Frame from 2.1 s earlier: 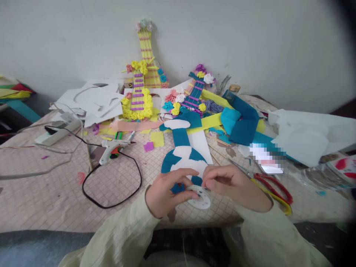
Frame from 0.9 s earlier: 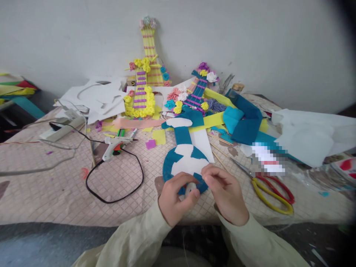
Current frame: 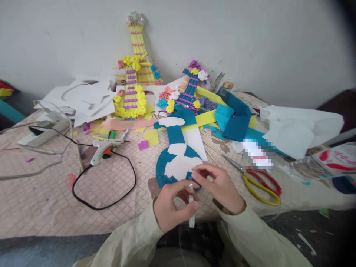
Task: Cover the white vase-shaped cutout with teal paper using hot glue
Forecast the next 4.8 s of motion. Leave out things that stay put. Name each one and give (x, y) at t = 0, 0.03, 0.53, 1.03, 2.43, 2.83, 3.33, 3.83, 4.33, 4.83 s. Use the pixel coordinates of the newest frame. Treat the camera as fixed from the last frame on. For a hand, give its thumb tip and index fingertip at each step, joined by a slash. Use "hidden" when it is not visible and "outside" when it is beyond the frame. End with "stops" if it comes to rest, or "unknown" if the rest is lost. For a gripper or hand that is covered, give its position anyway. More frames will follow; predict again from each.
small clear tape roll: (192, 208) (192, 207) (182, 187) (182, 184) (183, 182) (188, 186) (185, 186) (181, 182) stops
red and yellow scissors: (255, 180) (255, 180) (251, 179) (256, 193) (256, 169) (256, 176) stops
left hand: (199, 204)/(199, 193) (198, 204)/(199, 191) (190, 193)/(191, 176) (189, 195)/(191, 174) (190, 196)/(177, 153) (199, 200)/(185, 156) (198, 199)/(186, 160) (192, 192)/(180, 158) (194, 192)/(184, 161) (195, 195)/(186, 165)
right hand: (196, 174)/(195, 172) (201, 172)/(200, 169) (253, 183)/(251, 173) (251, 210)/(241, 178) (250, 171)/(255, 165) (225, 176)/(220, 170) (197, 186)/(196, 186) (196, 183)/(192, 177) (194, 184)/(194, 187) (195, 182)/(195, 186)

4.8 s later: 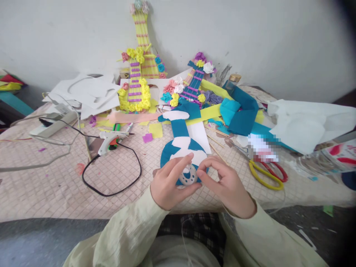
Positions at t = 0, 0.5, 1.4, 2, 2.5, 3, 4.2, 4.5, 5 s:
small clear tape roll: (187, 174) (187, 173) (220, 138) stops
left hand: (200, 184)/(192, 154) (202, 185)/(192, 154) (185, 167)/(189, 174) (171, 151)/(173, 146) (169, 151)/(172, 147) (166, 151)/(169, 149) (169, 154)/(172, 152) stops
right hand: (200, 171)/(200, 175) (195, 182)/(194, 181) (187, 161)/(185, 163) (185, 145)/(186, 146) (173, 145)/(175, 145) (172, 145)/(174, 146) (172, 146)/(173, 147) (171, 146)/(175, 145) (172, 145)/(176, 142)

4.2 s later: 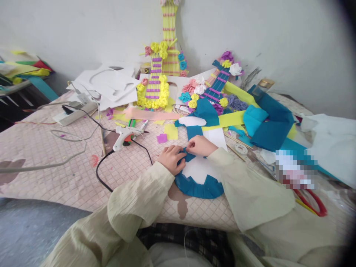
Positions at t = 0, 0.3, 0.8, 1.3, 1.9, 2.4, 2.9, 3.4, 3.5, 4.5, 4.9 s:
white vase-shaped cutout with teal paper: (196, 154) (196, 154) (196, 154) (196, 154) (196, 154) (196, 154) (196, 154) (203, 149) (206, 147) (206, 141) (204, 141)
left hand: (184, 160)/(187, 157) (184, 161)/(187, 157) (184, 161)/(187, 158) (183, 164)/(187, 159) (179, 162)/(186, 159) (182, 167)/(189, 160) (183, 160)/(184, 151) (179, 159)/(177, 149) (181, 163)/(178, 150) stops
right hand: (187, 150)/(188, 152) (186, 150)/(191, 150) (186, 149)/(192, 147) (225, 146)/(235, 152) (255, 184)/(262, 193) (244, 187)/(249, 196) (232, 179)/(229, 170) (229, 183)/(225, 168) (232, 184)/(228, 167) (236, 189)/(230, 168) (230, 186)/(229, 167)

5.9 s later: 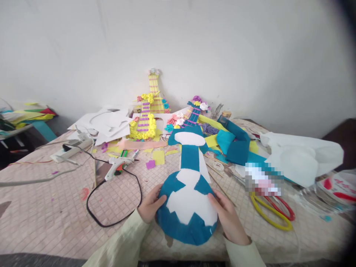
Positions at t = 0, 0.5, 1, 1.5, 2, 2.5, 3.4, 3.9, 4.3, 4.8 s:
white vase-shaped cutout with teal paper: (189, 179) (196, 199) (207, 194) (203, 160) (169, 145) (178, 163) (176, 176) (176, 173) stops
left hand: (167, 195)/(169, 185) (161, 176)/(154, 158) (166, 167)/(165, 166) (164, 166)/(159, 161) (166, 165)/(169, 167) (163, 188)/(163, 179) (170, 189)/(169, 186) (191, 195)/(189, 187) (191, 195)/(189, 173) (192, 194)/(188, 175)
right hand: (209, 194)/(206, 187) (222, 201)/(217, 195) (231, 189)/(223, 183) (209, 145)/(208, 143) (179, 172)/(180, 159) (197, 166)/(196, 164) (203, 186)/(205, 185) (195, 176)/(196, 175) (196, 180)/(192, 173) (202, 182)/(190, 181)

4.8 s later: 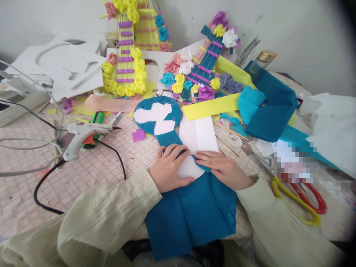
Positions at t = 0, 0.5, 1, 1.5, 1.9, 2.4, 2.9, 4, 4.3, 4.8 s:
left hand: (194, 179)/(191, 153) (194, 179)/(195, 156) (195, 179)/(198, 160) (194, 179)/(198, 160) (194, 179)/(198, 161) (194, 180)/(198, 162) (194, 179)/(201, 162) (193, 179)/(203, 166) (194, 178)/(202, 167) (194, 179)/(200, 168)
right hand: (211, 164)/(193, 162) (211, 167)/(200, 168) (212, 165)/(208, 156) (211, 162)/(208, 165) (209, 162)/(206, 163) (209, 172)/(207, 162) (220, 181)/(216, 173) (217, 159)/(213, 155) (211, 178)/(206, 161) (205, 179)/(201, 159)

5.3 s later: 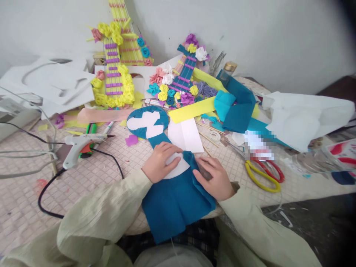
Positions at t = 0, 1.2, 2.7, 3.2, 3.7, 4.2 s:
left hand: (181, 158)/(183, 154) (187, 158)/(191, 159) (186, 160)/(186, 165) stops
right hand: (196, 171)/(194, 159) (200, 161)/(192, 155) (190, 157)/(189, 160) (188, 159)/(189, 156) (189, 158)/(190, 155) (190, 156)/(190, 155)

